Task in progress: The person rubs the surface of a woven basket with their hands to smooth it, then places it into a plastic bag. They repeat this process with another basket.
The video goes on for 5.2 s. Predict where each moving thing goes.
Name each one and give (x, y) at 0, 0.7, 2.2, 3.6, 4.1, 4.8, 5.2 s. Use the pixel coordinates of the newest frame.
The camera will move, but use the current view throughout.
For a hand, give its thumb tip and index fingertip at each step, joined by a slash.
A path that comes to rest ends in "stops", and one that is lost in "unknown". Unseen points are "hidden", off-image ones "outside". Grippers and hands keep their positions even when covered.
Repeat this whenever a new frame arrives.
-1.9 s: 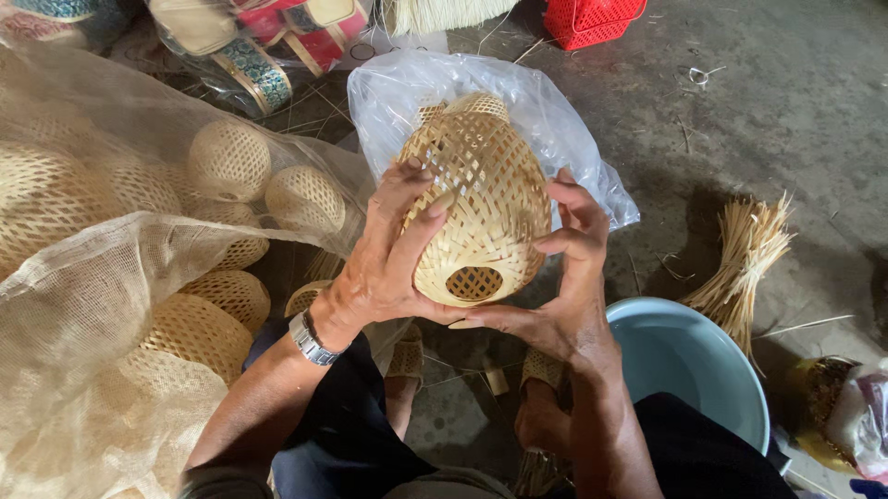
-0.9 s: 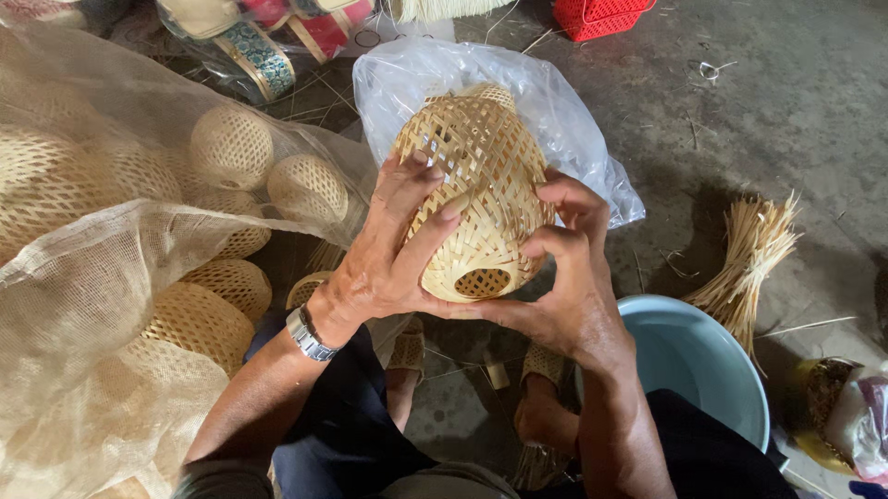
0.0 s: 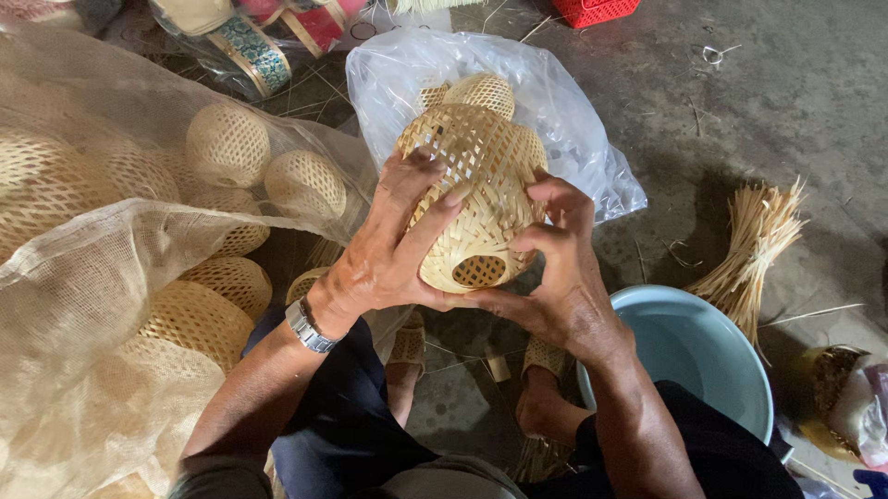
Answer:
woven bamboo basket with round hole: (466, 198) (465, 202) (467, 197) (490, 221) (481, 199) (470, 190) (460, 191)
left hand: (484, 300)/(462, 195) (486, 298)/(459, 193) (480, 305)/(439, 192) (481, 302)/(463, 188) (483, 289)/(451, 169) (475, 276)/(447, 176) (468, 280)/(447, 178)
right hand: (468, 302)/(515, 232) (469, 304)/(508, 226) (465, 306)/(522, 231) (500, 303)/(551, 198) (474, 294)/(558, 215) (456, 284)/(514, 231) (450, 283)/(507, 238)

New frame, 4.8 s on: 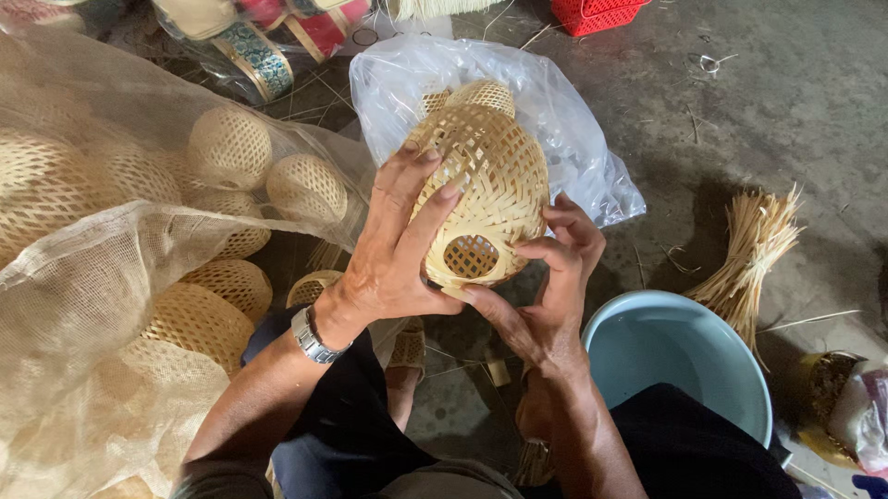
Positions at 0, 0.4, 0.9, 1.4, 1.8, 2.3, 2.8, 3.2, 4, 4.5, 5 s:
woven bamboo basket with round hole: (476, 198) (466, 199) (469, 198) (467, 202) (474, 200) (470, 203) (485, 231) (481, 212) (474, 194) stops
left hand: (479, 284)/(454, 185) (472, 288)/(454, 187) (482, 306)/(458, 195) (474, 299)/(459, 196) (476, 296)/(450, 187) (476, 286)/(447, 186) (471, 320)/(468, 194) (473, 307)/(445, 173) (476, 290)/(426, 181) stops
right hand: (460, 292)/(519, 240) (454, 291)/(512, 247) (455, 301)/(519, 237) (448, 297)/(515, 241) (459, 299)/(535, 238) (459, 298)/(527, 244) (482, 328)/(553, 194) (468, 317)/(555, 194) (466, 300)/(528, 254) (461, 303)/(532, 249) (459, 296)/(526, 248)

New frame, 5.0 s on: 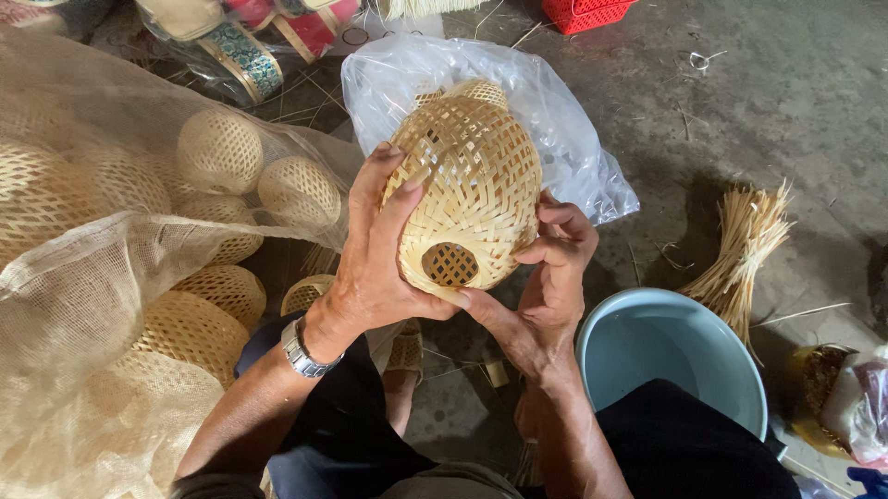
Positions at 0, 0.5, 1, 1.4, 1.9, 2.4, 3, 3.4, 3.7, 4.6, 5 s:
woven bamboo basket with round hole: (462, 195) (465, 195) (465, 198) (456, 199) (457, 203) (456, 200) (474, 225) (473, 217) (467, 206) (454, 201) (451, 203)
left hand: (473, 294)/(414, 181) (472, 292)/(422, 181) (477, 302)/(429, 187) (466, 295)/(432, 185) (464, 290)/(436, 184) (464, 286)/(437, 184) (461, 313)/(459, 187) (482, 304)/(447, 171) (472, 289)/(442, 170) (474, 295)/(438, 197) (475, 300)/(434, 197)
right hand: (453, 297)/(518, 248) (454, 294)/(519, 249) (451, 300)/(521, 234) (449, 292)/(518, 239) (448, 291)/(514, 237) (445, 285)/(507, 235) (462, 314)/(539, 190) (456, 302)/(542, 198) (485, 301)/(517, 249) (450, 303)/(508, 255) (448, 301)/(502, 255)

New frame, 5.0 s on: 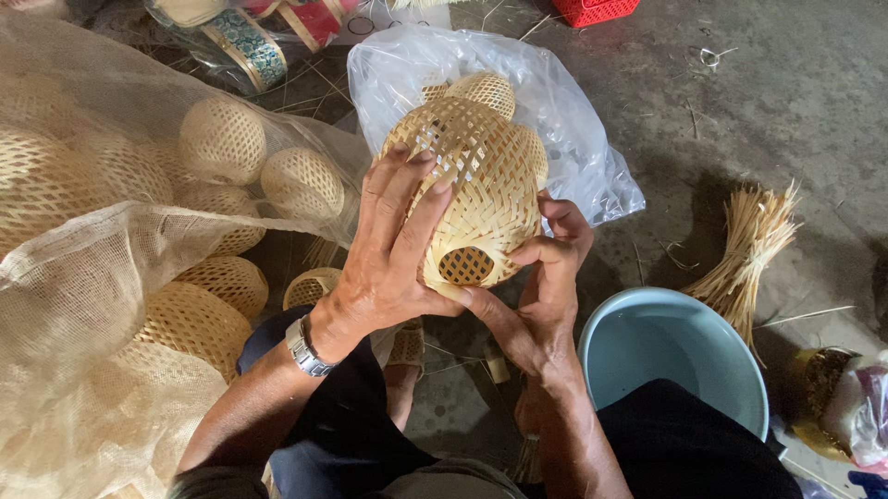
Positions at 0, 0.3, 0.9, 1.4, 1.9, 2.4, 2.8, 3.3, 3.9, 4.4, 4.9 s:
woven bamboo basket with round hole: (461, 194) (459, 198) (481, 221) (482, 194) (477, 191) (472, 187) (467, 181) (460, 179) (469, 187) stops
left hand: (481, 293)/(445, 187) (474, 285)/(441, 175) (471, 314)/(451, 167) (479, 291)/(429, 168) (482, 278)/(422, 160) (483, 276)/(421, 158) (481, 274)/(420, 154) (482, 267)/(432, 153) (478, 279)/(446, 173) (478, 289)/(445, 184) (481, 281)/(427, 171)
right hand: (455, 294)/(512, 249) (450, 293)/(510, 241) (483, 304)/(558, 194) (472, 290)/(529, 250) (465, 277)/(516, 250) (459, 272)/(489, 261) (499, 251)/(514, 243) (490, 267)/(522, 232) (465, 284)/(523, 226) (456, 283)/(514, 238) (455, 280)/(530, 232)

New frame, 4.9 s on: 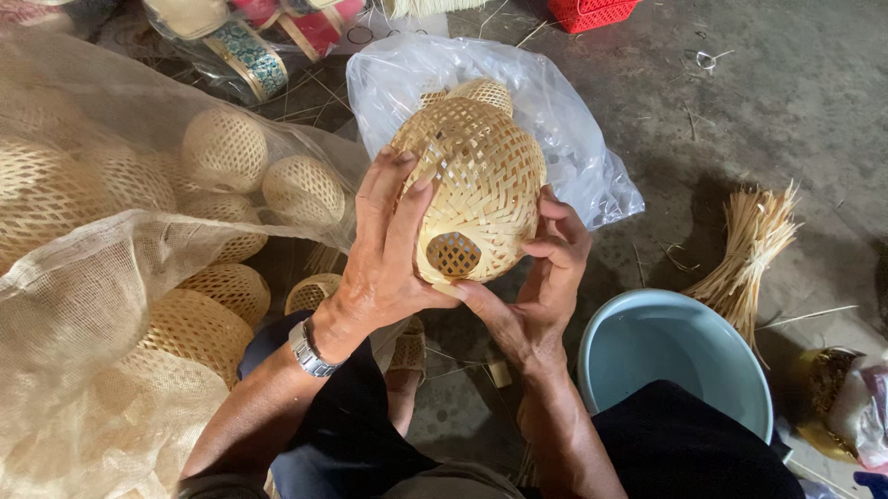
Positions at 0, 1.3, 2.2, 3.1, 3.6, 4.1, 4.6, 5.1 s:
woven bamboo basket with round hole: (465, 193) (472, 197) (467, 193) (463, 200) (458, 197) (479, 224) (491, 200) (466, 190)
left hand: (478, 287)/(423, 180) (480, 287)/(416, 174) (481, 283)/(412, 173) (473, 274)/(411, 170) (468, 269)/(419, 176) (457, 313)/(444, 191) (493, 304)/(430, 151) (483, 280)/(417, 161)
right hand: (453, 286)/(526, 239) (482, 291)/(530, 248) (459, 283)/(515, 239) (461, 279)/(510, 230) (454, 283)/(505, 242) (485, 318)/(569, 187) (471, 296)/(566, 194) (479, 301)/(509, 267)

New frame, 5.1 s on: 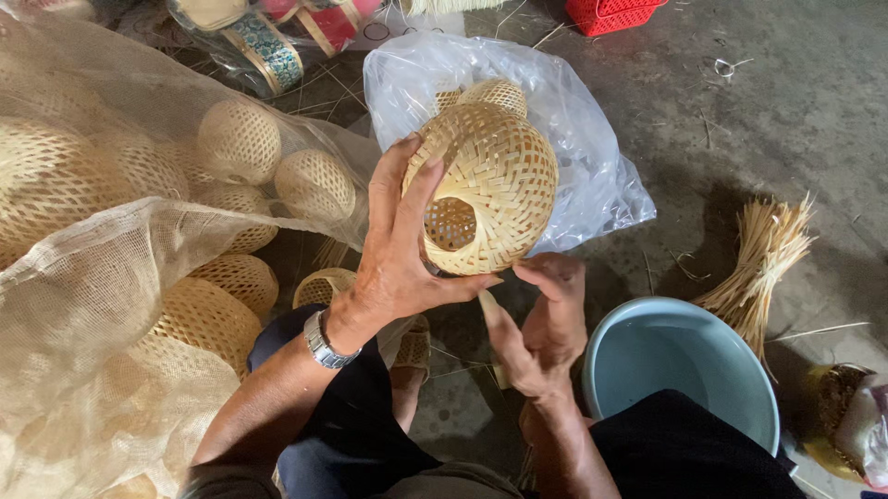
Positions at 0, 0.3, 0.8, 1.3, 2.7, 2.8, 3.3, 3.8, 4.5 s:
woven bamboo basket with round hole: (480, 189) (480, 190) (481, 187) (475, 185) (471, 177) (471, 177) (458, 166) (455, 167) (464, 175)
left hand: (493, 279)/(432, 158) (495, 283)/(434, 160) (498, 282)/(432, 162) (498, 269)/(422, 161) (486, 268)/(421, 174) (491, 261)/(426, 174) (495, 258)/(432, 187) (491, 253)/(423, 173) (489, 258)/(428, 177)
right hand: (489, 300)/(520, 268) (478, 292)/(511, 259) (471, 291)/(510, 263) (465, 290)/(505, 257) (447, 279)/(507, 255) (447, 279)/(507, 258) (453, 273)/(507, 251) (449, 271)/(503, 240) (489, 260)/(524, 237)

